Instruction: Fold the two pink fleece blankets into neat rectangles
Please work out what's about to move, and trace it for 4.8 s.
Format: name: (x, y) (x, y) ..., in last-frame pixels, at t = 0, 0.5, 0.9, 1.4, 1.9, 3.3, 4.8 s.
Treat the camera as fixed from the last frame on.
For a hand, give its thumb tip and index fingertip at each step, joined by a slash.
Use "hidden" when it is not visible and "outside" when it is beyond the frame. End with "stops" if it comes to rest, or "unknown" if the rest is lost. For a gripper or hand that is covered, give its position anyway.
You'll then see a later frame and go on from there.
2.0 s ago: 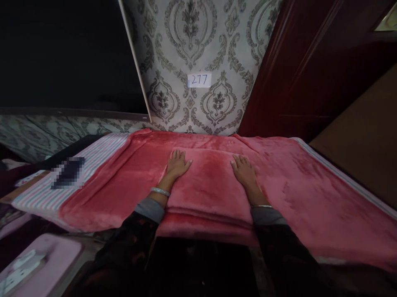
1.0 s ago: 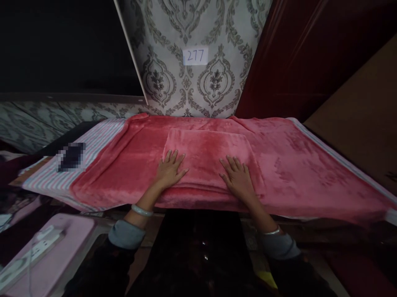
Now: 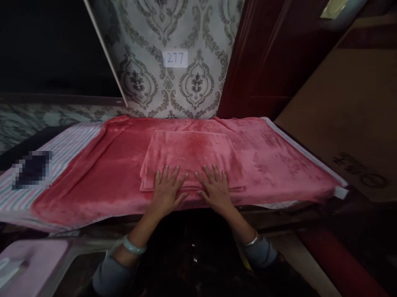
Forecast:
left hand: (187, 192)/(188, 174) (169, 183)/(169, 168) (158, 188)/(160, 171) (148, 184)/(155, 168) (145, 201)/(154, 181) (162, 145)/(162, 142) (165, 142)/(161, 138)
right hand: (196, 190)/(195, 173) (224, 186)/(224, 171) (229, 190)/(232, 173) (239, 184)/(232, 169) (244, 190)/(239, 178) (152, 196)/(143, 181) (213, 144)/(213, 140)

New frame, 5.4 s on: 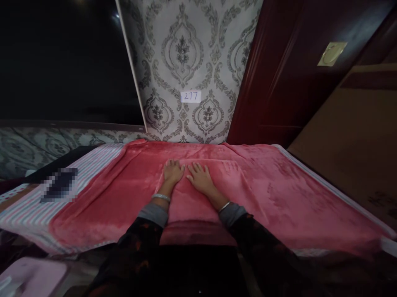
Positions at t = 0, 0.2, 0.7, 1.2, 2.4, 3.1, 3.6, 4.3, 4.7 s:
left hand: (183, 165)/(179, 163) (183, 165)/(178, 162) (179, 163)/(178, 162) (179, 163)/(176, 160) (212, 172)/(207, 163) (182, 165)/(177, 161) (176, 174)/(171, 165) (187, 197)/(183, 182) (180, 197)/(175, 184)
right hand: (187, 173)/(188, 165) (192, 174)/(192, 166) (233, 171)/(234, 165) (233, 168)/(234, 164) (227, 174)/(226, 167) (228, 174)/(227, 167) (228, 176)/(229, 170) (230, 198)/(231, 186) (243, 202)/(242, 191)

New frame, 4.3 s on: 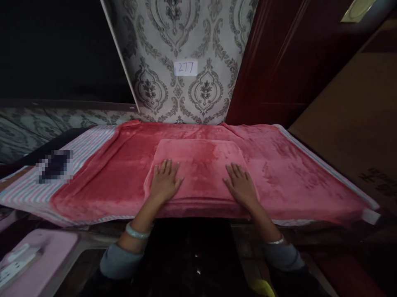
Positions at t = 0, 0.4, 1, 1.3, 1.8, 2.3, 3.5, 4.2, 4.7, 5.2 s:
folded pink fleece blanket: (200, 169) (200, 169) (200, 169) (200, 169) (200, 169) (200, 169) (200, 169) (208, 136) (199, 171) (197, 171)
left hand: (181, 177)/(177, 163) (174, 177)/(169, 165) (175, 149)/(174, 141) (177, 150)/(174, 143) (173, 147)/(172, 143) (175, 148)/(171, 142) (158, 199)/(164, 181) (135, 118)/(132, 107) (170, 138)/(168, 139) (186, 143)/(183, 136)
right hand: (224, 177)/(225, 166) (236, 181)/(236, 170) (193, 148)/(194, 142) (196, 150)/(195, 144) (226, 147)/(227, 145) (238, 157)/(240, 152) (238, 200)/(240, 183) (280, 125)/(280, 118) unknown

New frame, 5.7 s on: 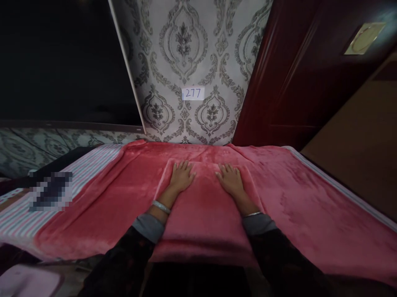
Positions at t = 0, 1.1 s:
left hand: (194, 173)/(192, 164) (205, 201)/(203, 185)
right hand: (218, 173)/(219, 165) (211, 198)/(210, 185)

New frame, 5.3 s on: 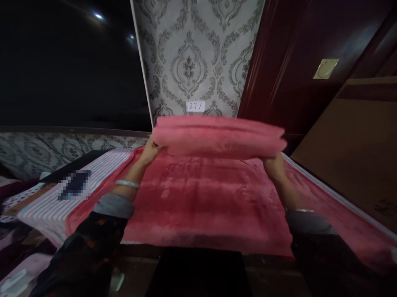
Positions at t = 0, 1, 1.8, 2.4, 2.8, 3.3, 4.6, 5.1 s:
folded pink fleece blanket: (218, 138) (210, 186) stops
left hand: (169, 148)/(165, 139) (168, 184)/(168, 187) (171, 185)/(166, 187) (175, 181)/(168, 189) unknown
right hand: (254, 156)/(253, 152) (249, 194)/(248, 188) (216, 196)/(214, 189) stops

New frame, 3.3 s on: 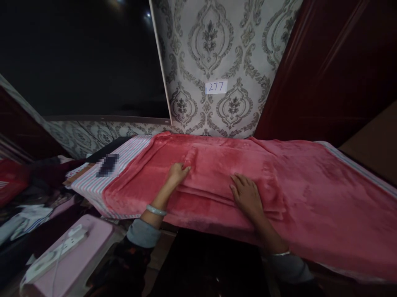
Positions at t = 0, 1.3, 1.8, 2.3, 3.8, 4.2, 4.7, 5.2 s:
left hand: (190, 168)/(183, 171) (194, 156)/(191, 160) unknown
right hand: (233, 184)/(230, 177) (232, 184)/(230, 177) (232, 185)/(229, 176) (232, 184)/(229, 176) (217, 178)/(219, 167) (221, 182)/(222, 170) (263, 197)/(263, 187) (218, 178)/(215, 168)

